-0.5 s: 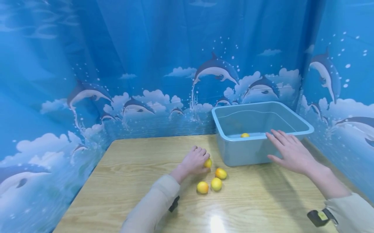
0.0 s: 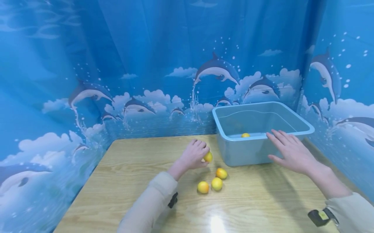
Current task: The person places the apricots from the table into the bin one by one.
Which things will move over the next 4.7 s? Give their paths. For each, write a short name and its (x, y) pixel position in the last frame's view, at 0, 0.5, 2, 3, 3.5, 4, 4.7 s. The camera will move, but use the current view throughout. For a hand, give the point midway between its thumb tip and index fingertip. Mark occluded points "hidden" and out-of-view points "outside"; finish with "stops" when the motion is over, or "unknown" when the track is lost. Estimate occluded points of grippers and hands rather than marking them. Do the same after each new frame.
yellow apricot: (207, 157) (206, 147) (229, 125) hidden hidden hidden hidden
left hand: (207, 158) (205, 148) (229, 126) (231, 128) (213, 137) (204, 159) (204, 182)

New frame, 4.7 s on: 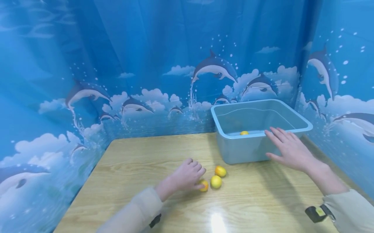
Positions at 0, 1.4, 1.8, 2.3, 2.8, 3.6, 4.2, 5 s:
orange-yellow apricot: (203, 186) (202, 181) (204, 174) (206, 164) (203, 147) (219, 129) (232, 124) hidden
left hand: (203, 180) (202, 182) (203, 177) (206, 166) (204, 149) (219, 132) (232, 126) (233, 129)

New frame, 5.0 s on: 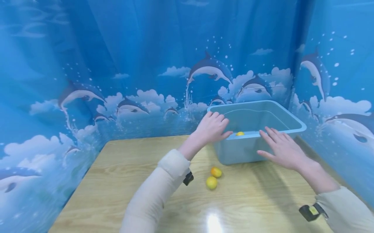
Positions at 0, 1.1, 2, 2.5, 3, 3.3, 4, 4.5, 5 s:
yellow apricot: (212, 183) (212, 183) (212, 183) (211, 184) (210, 182) (208, 175) (205, 158) (209, 145) (216, 131)
left hand: (228, 130) (209, 172) (211, 185) (210, 186) (210, 183) (208, 176) (204, 159) (208, 145) (215, 132)

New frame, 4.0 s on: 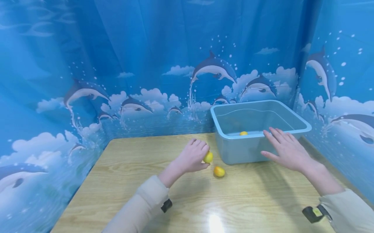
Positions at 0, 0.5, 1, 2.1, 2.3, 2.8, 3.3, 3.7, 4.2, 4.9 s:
yellow apricot: (208, 157) (212, 144) (220, 130) (233, 124) (233, 124) (229, 129) (226, 135) stops
left hand: (207, 158) (212, 145) (219, 132) (232, 125) (233, 125) (229, 128) (222, 142) (217, 156) (219, 168) (217, 172)

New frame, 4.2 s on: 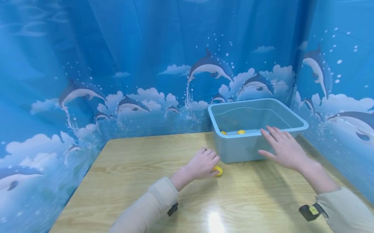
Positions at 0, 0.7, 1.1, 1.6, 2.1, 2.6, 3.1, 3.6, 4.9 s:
red-blushed yellow apricot: (217, 171) (217, 171) (217, 170) (217, 171) (219, 171) (219, 168) (219, 156) (220, 136) (233, 125)
left hand: (217, 168) (215, 171) (216, 172) (215, 173) (216, 173) (216, 169) (216, 158) (218, 139) (232, 128)

